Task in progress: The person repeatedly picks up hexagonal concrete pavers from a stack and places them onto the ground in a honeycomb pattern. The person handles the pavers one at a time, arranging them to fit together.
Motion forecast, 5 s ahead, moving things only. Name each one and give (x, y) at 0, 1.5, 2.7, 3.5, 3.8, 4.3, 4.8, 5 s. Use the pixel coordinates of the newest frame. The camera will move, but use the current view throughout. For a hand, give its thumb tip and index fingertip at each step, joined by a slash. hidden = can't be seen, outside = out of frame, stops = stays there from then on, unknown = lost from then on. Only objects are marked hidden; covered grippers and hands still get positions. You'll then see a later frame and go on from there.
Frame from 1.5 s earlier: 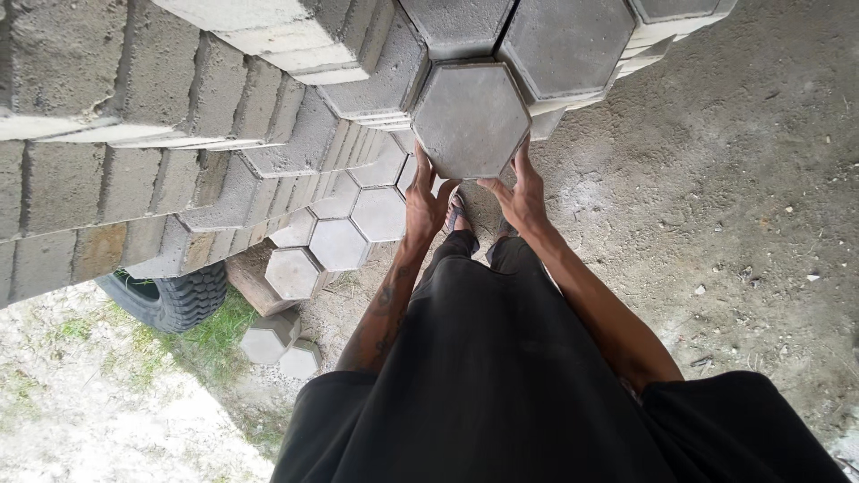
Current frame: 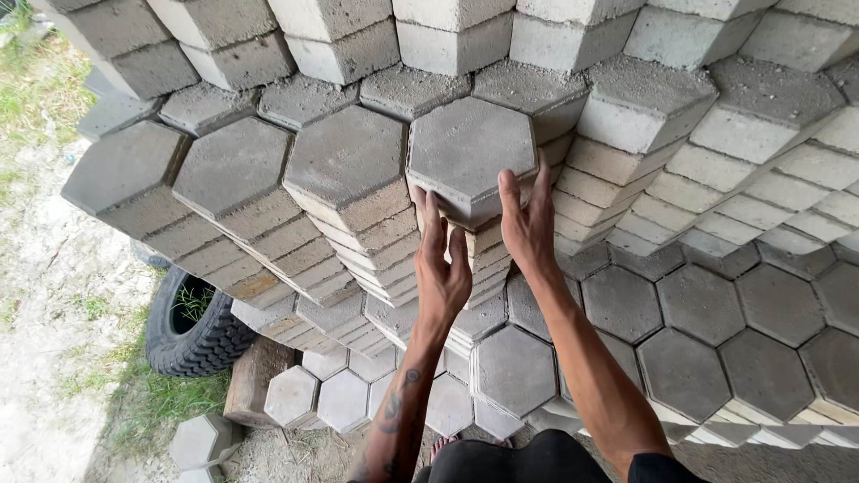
gray hexagonal concrete paver: (471, 150) (503, 230) outside (410, 455) (427, 384) (431, 386) (442, 372) (443, 370)
left hand: (456, 229)/(426, 187) (502, 315)/(431, 225) outside (408, 452)/(396, 442) (408, 410)/(405, 369) (420, 410)/(409, 381) (417, 388)/(421, 377) (424, 386)/(422, 366)
right hand: (503, 170)/(537, 146) (536, 308)/(577, 202) outside (418, 454)/(437, 466) (417, 413)/(454, 395) (420, 410)/(451, 411) (442, 393)/(456, 395) (447, 389)/(459, 394)

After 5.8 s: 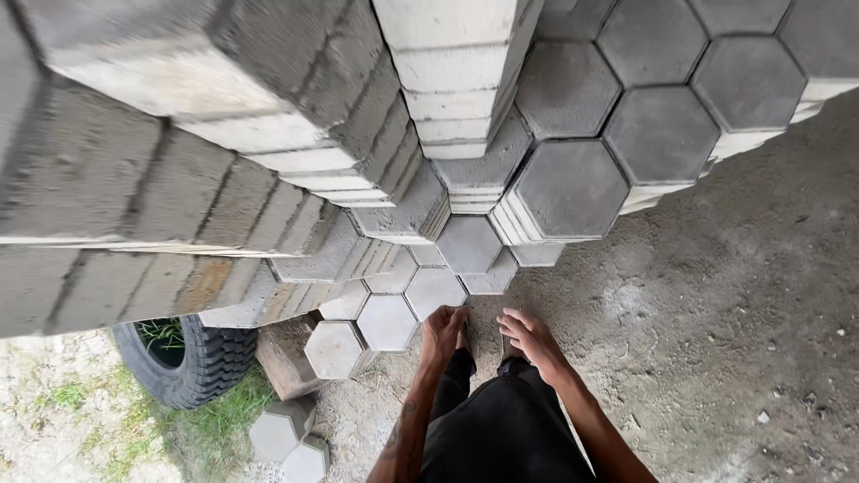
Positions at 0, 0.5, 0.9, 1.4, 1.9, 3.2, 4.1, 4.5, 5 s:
gray hexagonal concrete paver: hidden outside outside outside outside (725, 457) (542, 372) (465, 260) (467, 261)
left hand: (463, 306)/(464, 320) (522, 159)/(458, 113) (565, 36)/outside (586, 65)/(446, 9) (588, 89)/outside outside/(674, 390) (524, 368)/(498, 372) (461, 296)/(429, 255) (457, 297)/(427, 261)
right hand: (502, 315)/(504, 309) (645, 52)/(614, 34) outside outside (714, 12)/outside outside/(777, 466) (551, 355)/(563, 356) (476, 295)/(499, 250) (469, 295)/(502, 260)

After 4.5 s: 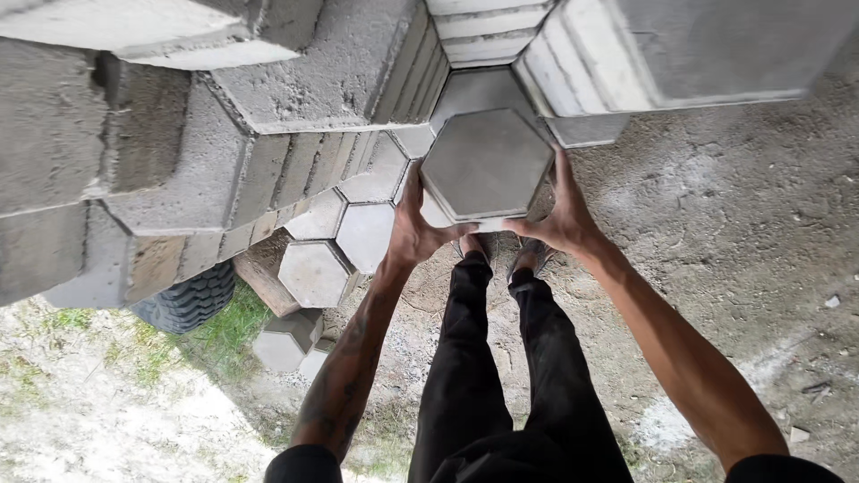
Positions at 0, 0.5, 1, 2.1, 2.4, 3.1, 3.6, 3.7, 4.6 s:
gray hexagonal concrete paver: (486, 164) (488, 159) (485, 118) (498, 129) stops
left hand: (478, 233)/(418, 159) (473, 220)/(418, 164) (469, 176)/(429, 140) (481, 366)/(488, 329) unknown
right hand: (507, 229)/(550, 139) (493, 218)/(551, 152) (500, 174)/(535, 136) outside/(603, 366) unknown

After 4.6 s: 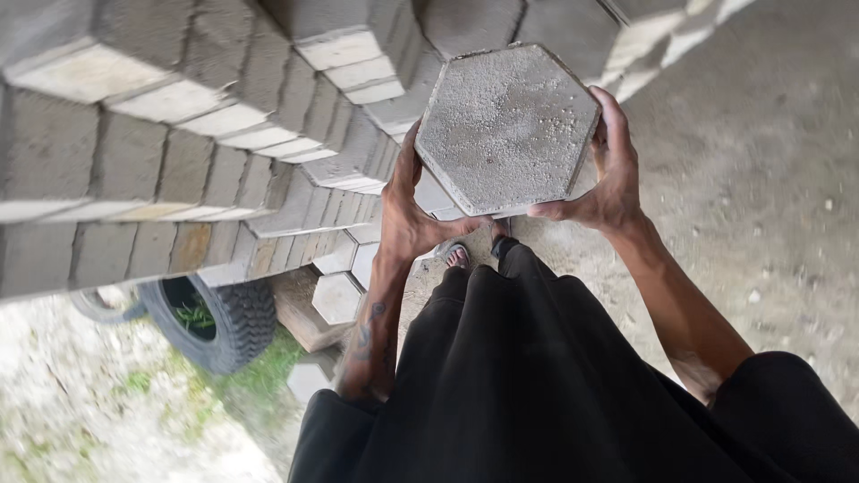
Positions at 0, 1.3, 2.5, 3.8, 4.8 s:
gray hexagonal concrete paver: (507, 130) (611, 308) (426, 198) (429, 179) (429, 179)
left hand: (489, 229)/(415, 122) (596, 301)/(569, 307) (427, 230)/(391, 202) (411, 242)/(402, 232) (352, 45)/(300, 47)
right hand: (528, 222)/(596, 89) (641, 289)/(647, 302) (435, 228)/(458, 188) (438, 228)/(455, 206) outside

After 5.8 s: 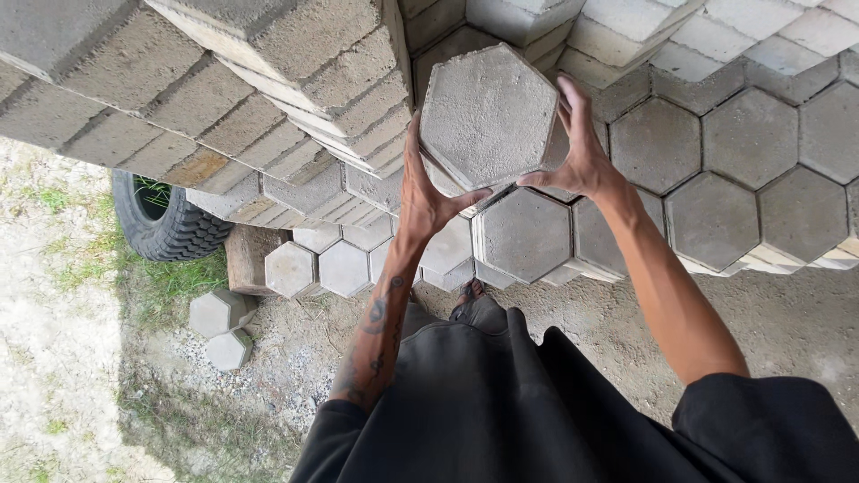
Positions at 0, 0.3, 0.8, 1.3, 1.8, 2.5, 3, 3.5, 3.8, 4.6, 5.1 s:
gray hexagonal concrete paver: (489, 117) (486, 117) (488, 214) (523, 409) outside (467, 421) (433, 254) (436, 252) (440, 246) (446, 244) (446, 244)
left hand: (488, 194)/(414, 122) (475, 194)/(411, 114) (445, 295)/(412, 200) (475, 469)/(516, 383) outside (462, 424)/(439, 402) (407, 285)/(399, 232) (410, 274)/(399, 246) (414, 272)/(401, 241) (408, 256)/(402, 228) (440, 194)/(419, 160)
right hand: (525, 180)/(562, 80) (511, 189)/(547, 92) (484, 304)/(557, 229) (485, 474)/(579, 481) outside (488, 438)/(500, 438) (421, 291)/(467, 257) (426, 285)/(459, 271) (430, 281)/(462, 266) (443, 290)/(455, 298) (522, 136)/(532, 127)

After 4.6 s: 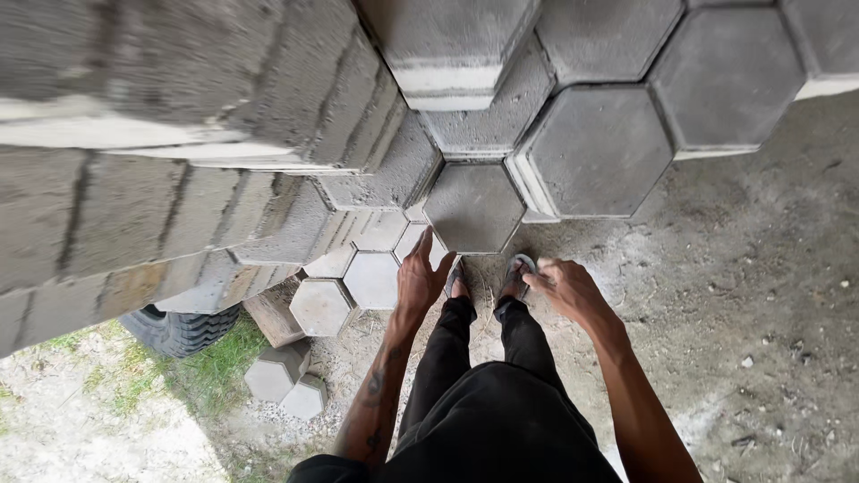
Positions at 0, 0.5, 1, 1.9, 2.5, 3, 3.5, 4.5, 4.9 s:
gray hexagonal concrete paver: (446, 27) (446, 27) (478, 36) (485, 56) (560, 195) (644, 369) (659, 440) (484, 230) (485, 240)
left hand: (455, 256)/(430, 225) (507, 179)/(437, 137) (556, 127)/(417, 95) (549, 159)/(406, 74) (603, 351)/(506, 214) outside/(683, 402) outside (476, 299)/(431, 226) (464, 280)/(431, 247)
right hand: (525, 283)/(538, 281) outside (607, 35)/(613, 13) (595, 138)/outside (644, 351)/(806, 164) (753, 459)/(777, 430) outside (495, 303)/(545, 225) (487, 282)/(530, 247)

